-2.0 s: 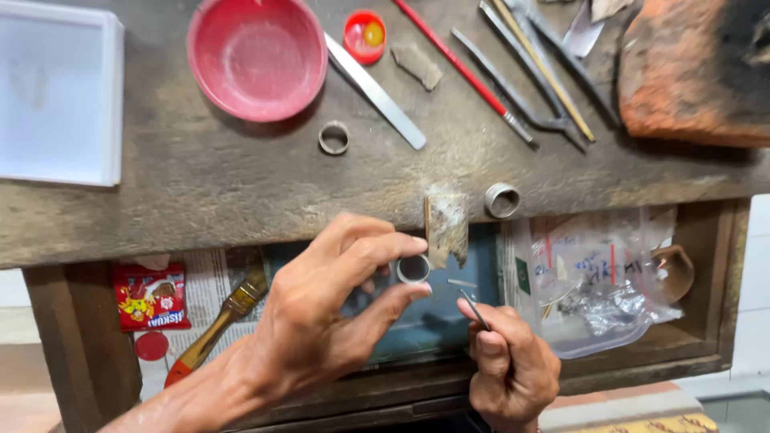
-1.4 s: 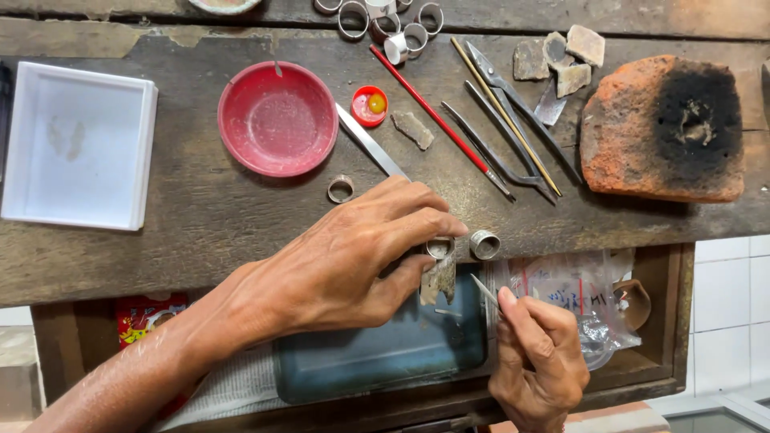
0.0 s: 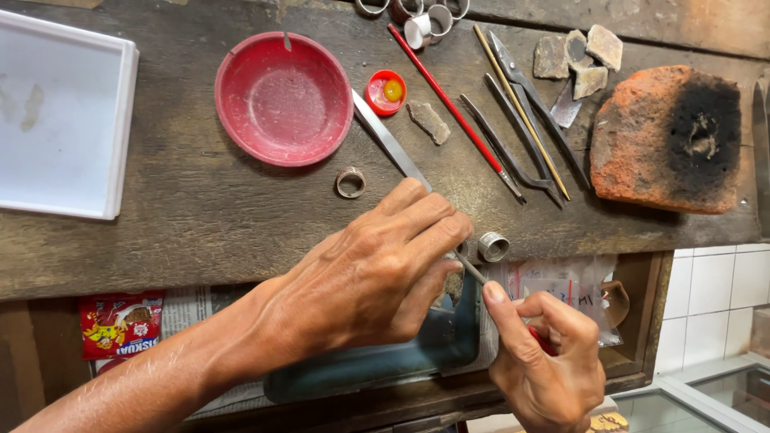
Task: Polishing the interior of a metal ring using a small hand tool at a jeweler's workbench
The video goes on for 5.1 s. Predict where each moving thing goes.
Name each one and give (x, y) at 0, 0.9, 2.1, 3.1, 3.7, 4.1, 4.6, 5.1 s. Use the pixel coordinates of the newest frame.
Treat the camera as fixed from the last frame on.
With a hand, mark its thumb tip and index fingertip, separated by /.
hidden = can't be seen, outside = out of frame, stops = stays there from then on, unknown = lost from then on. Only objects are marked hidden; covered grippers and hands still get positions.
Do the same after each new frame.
small metal file with red handle: (488, 286) (490, 282) (492, 279) (487, 269) (484, 270) (497, 271) (519, 272) (516, 277)
left hand: (454, 258)/(453, 257) (455, 262)/(452, 258) (458, 262)/(457, 255) (460, 264)/(458, 263) (456, 254)/(468, 249) (470, 271)/(475, 251) (475, 271)/(490, 229) (470, 267)/(488, 225)
right hand: (521, 297)/(496, 291) (526, 293)/(498, 286) (527, 288)/(500, 282) (520, 277)/(494, 272) (501, 277)/(490, 270) (524, 285)/(506, 277) (527, 285)/(538, 271) (529, 288)/(536, 275)

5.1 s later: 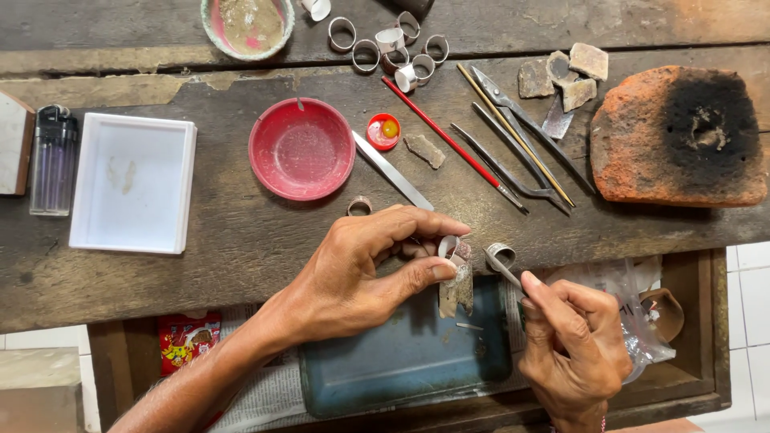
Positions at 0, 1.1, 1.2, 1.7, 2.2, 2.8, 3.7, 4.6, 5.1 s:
small metal file with red handle: (517, 283) (506, 280) (502, 286) (488, 283) (486, 280) (484, 278) (484, 276) (520, 279) (518, 281)
patterned silver ring: (499, 256) (505, 234) stops
left hand: (452, 271)/(466, 233) (459, 270)/(466, 241) (460, 271)/(463, 244) (451, 268)/(453, 255) (442, 262)/(452, 262) (449, 260)/(455, 262) (455, 261)/(456, 264) (462, 276)/(464, 253) (464, 274)/(464, 253)
right hand: (532, 293)/(535, 279) (521, 296)/(517, 285) (520, 301)/(513, 294) (516, 299)/(492, 290) (523, 292)/(493, 285) (519, 290)/(486, 283) (524, 287)/(486, 278) (534, 291)/(533, 282) (530, 294)/(530, 285)

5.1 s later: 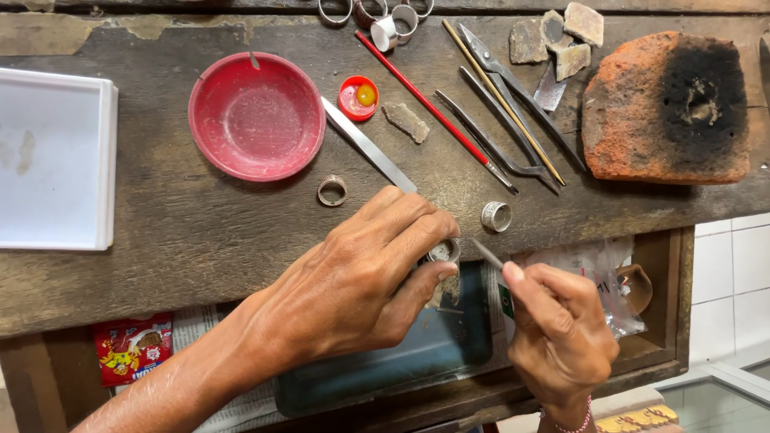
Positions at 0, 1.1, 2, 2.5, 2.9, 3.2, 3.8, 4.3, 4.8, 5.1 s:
small metal file with red handle: (503, 267) (481, 267) (469, 264) (477, 281) (472, 274) (476, 279) (478, 282) (469, 265) (476, 277) (470, 269)
left hand: (450, 266)/(451, 242) (444, 262)/(448, 252) (442, 261)/(442, 257) (427, 261)/(440, 256) (429, 258)/(438, 259) (430, 261)/(435, 262) (430, 263)/(433, 261) (430, 264)/(440, 256) (435, 266)/(437, 257) (435, 270)/(443, 252)
right hand: (516, 280)/(517, 272) (521, 276)/(487, 276) (506, 279)/(476, 271) (505, 298)/(483, 288) (501, 294)/(478, 283) (499, 299)/(483, 285) (502, 300)/(483, 287) (499, 283)/(474, 272) (510, 294)/(482, 286) (496, 290)/(475, 279)

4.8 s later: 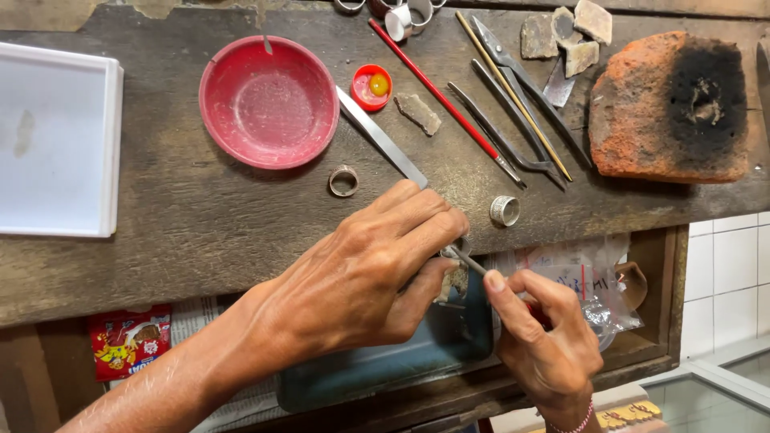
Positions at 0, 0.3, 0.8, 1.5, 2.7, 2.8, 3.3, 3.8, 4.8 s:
wide silver ring: (452, 247) (453, 250) (456, 250) (458, 248) (503, 298) (504, 297) (444, 248) (465, 222) (467, 227)
small metal file with red handle: (485, 273) (480, 265) (485, 271) (482, 256) (543, 296) (545, 293) (526, 263) (484, 255) (488, 256)
left hand: (451, 259)/(453, 250) (450, 263)/(459, 245) (454, 259)/(454, 251) (456, 260)/(462, 240) (501, 331)/(515, 278) (503, 333)/(513, 278) (478, 265)/(490, 222) (459, 243)/(479, 204) (470, 244)/(473, 223)
right hand: (518, 290)/(491, 281) (506, 286)/(486, 274) (509, 285)/(489, 278) (494, 277)/(490, 263) (516, 307)/(521, 286) (520, 304)/(523, 281) (530, 285)/(537, 258) (508, 280)/(496, 261) (531, 275)/(498, 260)

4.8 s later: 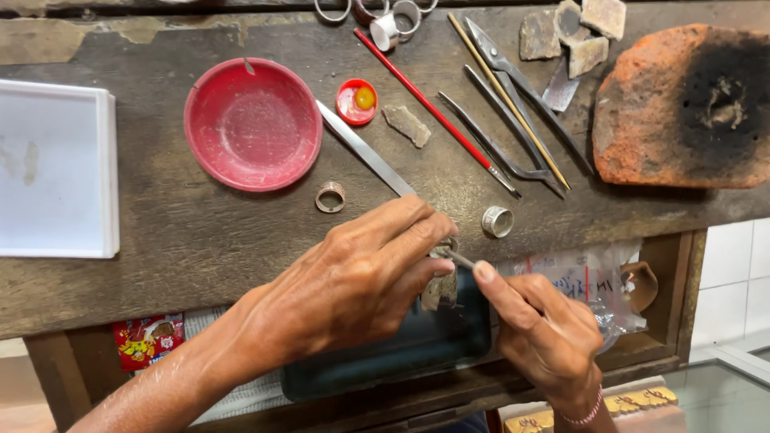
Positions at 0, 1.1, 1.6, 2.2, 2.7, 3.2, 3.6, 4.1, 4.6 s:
right hand: (518, 285)/(483, 272) (520, 281)/(487, 268) (510, 274)/(484, 257) (505, 282)/(485, 265) (495, 276)/(477, 259) (505, 291)/(483, 274) (512, 286)/(487, 273) (499, 301)/(485, 279) (493, 292)/(476, 268)

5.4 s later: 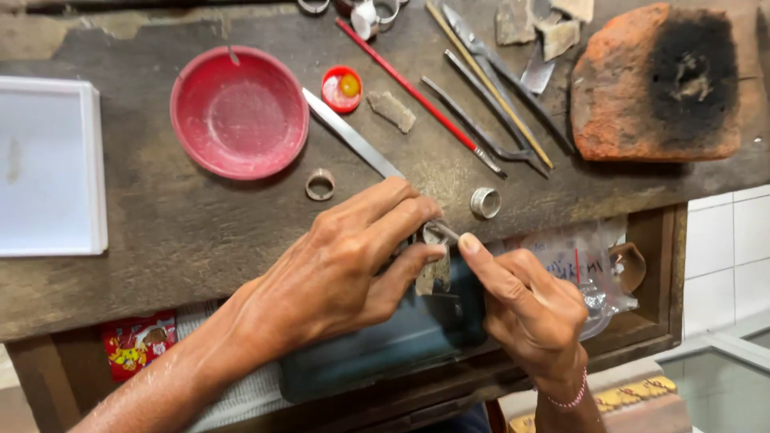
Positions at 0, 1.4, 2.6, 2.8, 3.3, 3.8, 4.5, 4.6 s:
wide silver ring: (434, 232) (434, 234) (438, 232) (434, 232) (433, 233) (451, 258) (436, 330) (429, 328)
small metal file with red handle: (460, 238) (465, 251) (460, 245) (465, 256) (513, 242) (515, 279) (459, 319) (447, 316)
left hand: (437, 248)/(434, 222) (437, 246)/(432, 224) (440, 246)/(432, 222) (438, 246)/(432, 223) (439, 252)/(430, 225) (457, 279)/(452, 242) (433, 354)/(441, 309) (427, 351)/(433, 309)
right hand: (494, 262)/(470, 241) (488, 273)/(474, 253) (492, 272)/(470, 248) (490, 283)/(473, 259) (521, 270)/(531, 249) (500, 288)/(505, 264) (448, 324)/(457, 312) (441, 318)/(449, 310)

